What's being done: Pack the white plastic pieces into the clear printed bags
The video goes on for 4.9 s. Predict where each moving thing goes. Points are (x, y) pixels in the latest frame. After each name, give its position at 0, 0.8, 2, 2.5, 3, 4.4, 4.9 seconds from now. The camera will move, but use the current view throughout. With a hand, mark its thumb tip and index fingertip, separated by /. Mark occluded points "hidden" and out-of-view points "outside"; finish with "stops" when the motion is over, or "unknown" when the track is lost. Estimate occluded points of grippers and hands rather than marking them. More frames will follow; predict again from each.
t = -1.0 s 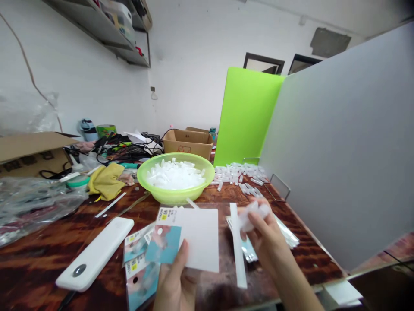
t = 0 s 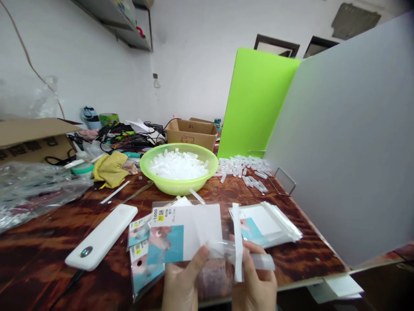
clear printed bag: (193, 242) (209, 251) (192, 208) stops
clear printed bag: (265, 223) (265, 223) (263, 225) (232, 231) (197, 236) (197, 239) (200, 231)
white plastic piece: (221, 249) (202, 266) hidden hidden hidden hidden hidden
white plastic piece: (260, 261) (244, 278) (256, 269) (258, 261) (262, 253) (217, 251) (189, 237)
left hand: (203, 242)/(192, 225) (222, 274)/(217, 240) (207, 263)/(209, 260) unknown
right hand: (243, 248)/(242, 243) (219, 283)/(220, 266) (246, 256)/(248, 241) unknown

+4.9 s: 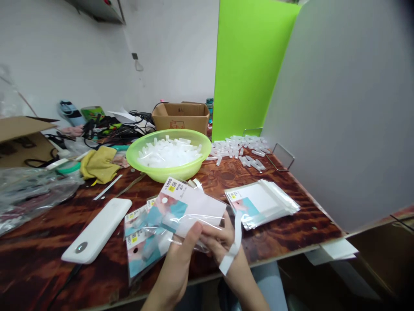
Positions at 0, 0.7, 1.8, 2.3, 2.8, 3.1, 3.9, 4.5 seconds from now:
clear printed bag: (194, 216) (151, 215) (135, 220) stops
clear printed bag: (260, 201) (265, 201) (208, 213) (212, 215) (216, 217) (211, 211) (203, 213) (211, 222)
white plastic piece: (178, 225) (150, 216) hidden hidden hidden hidden hidden hidden
white plastic piece: hidden hidden hidden hidden (274, 178) (254, 220) (226, 227) (205, 232)
white plastic piece: hidden hidden hidden hidden (286, 169) (283, 226) (259, 238) (240, 248)
left hand: (198, 222)/(194, 208) (185, 211)/(188, 217) unknown
right hand: (201, 234)/(194, 228) (241, 221)/(243, 210) (215, 257)/(207, 250) (252, 165)/(254, 163) (272, 168)/(266, 169) (261, 222)/(257, 215) unknown

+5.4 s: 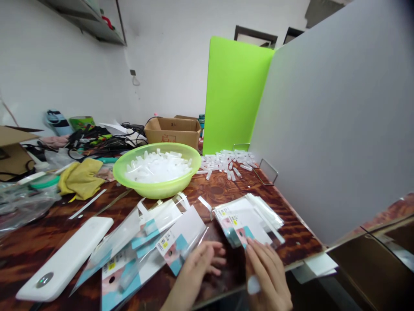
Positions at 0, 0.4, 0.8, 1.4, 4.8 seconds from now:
clear printed bag: (249, 225) (222, 234) (221, 248) (202, 248) (187, 195)
white plastic piece: (254, 284) (257, 272) (260, 259) (203, 271) hidden
left hand: (214, 242)/(219, 243) (206, 252)/(200, 237) (204, 256)/(193, 246) (182, 244)/(178, 231) unknown

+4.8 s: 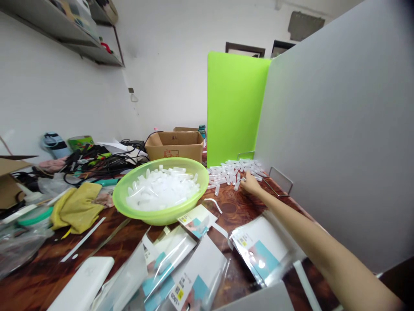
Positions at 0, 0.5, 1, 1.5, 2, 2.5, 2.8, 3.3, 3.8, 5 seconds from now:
clear printed bag: hidden hidden (231, 293) (222, 290) (228, 291) (226, 282) (206, 237) (215, 229) stops
clear printed bag: (262, 249) (262, 249) (262, 249) (262, 249) (262, 249) (262, 249) (262, 249) (266, 256) (248, 288) (223, 294)
white plastic piece: hidden hidden (278, 261) outside (204, 297) (196, 277) hidden hidden hidden hidden
white plastic piece: hidden hidden (309, 267) (283, 292) outside hidden hidden hidden hidden outside
right hand: (238, 183)/(240, 179) (232, 180)/(235, 181) (299, 274)/(289, 257) outside/(239, 300) (236, 305)/(230, 296) (245, 264)/(239, 260) (251, 217)/(245, 206) outside/(279, 291) unknown

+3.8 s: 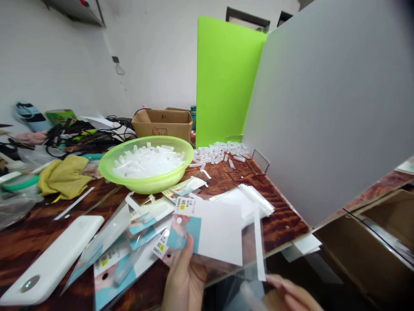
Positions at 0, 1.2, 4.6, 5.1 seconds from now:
clear printed bag: (213, 233) (192, 237) (183, 204) (183, 204)
left hand: (193, 234)/(190, 219) (201, 249)/(195, 224) unknown

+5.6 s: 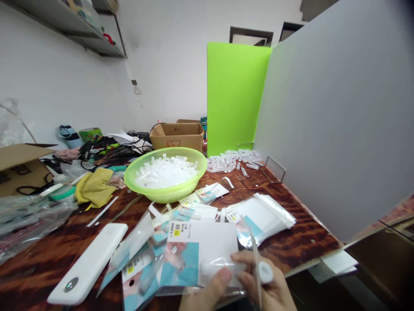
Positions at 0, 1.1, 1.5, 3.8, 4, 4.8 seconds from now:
clear printed bag: (206, 255) (211, 222) (199, 200) stops
clear printed bag: (260, 216) (260, 216) (257, 219) (227, 253) (215, 255) (231, 259)
white plastic piece: (217, 269) (203, 238) hidden hidden hidden hidden
white plastic piece: (264, 272) (254, 212) (265, 237) (256, 271) (241, 267) (212, 270)
left hand: (222, 264)/(221, 252) (229, 253)/(218, 237) (227, 261)/(226, 255) (224, 258)/(219, 233) (223, 256)/(231, 246) unknown
right hand: (240, 272)/(235, 256) (235, 210)/(235, 214) (256, 232)/(253, 216) (260, 280)/(262, 269) (264, 282)/(255, 259) (257, 268)/(241, 261)

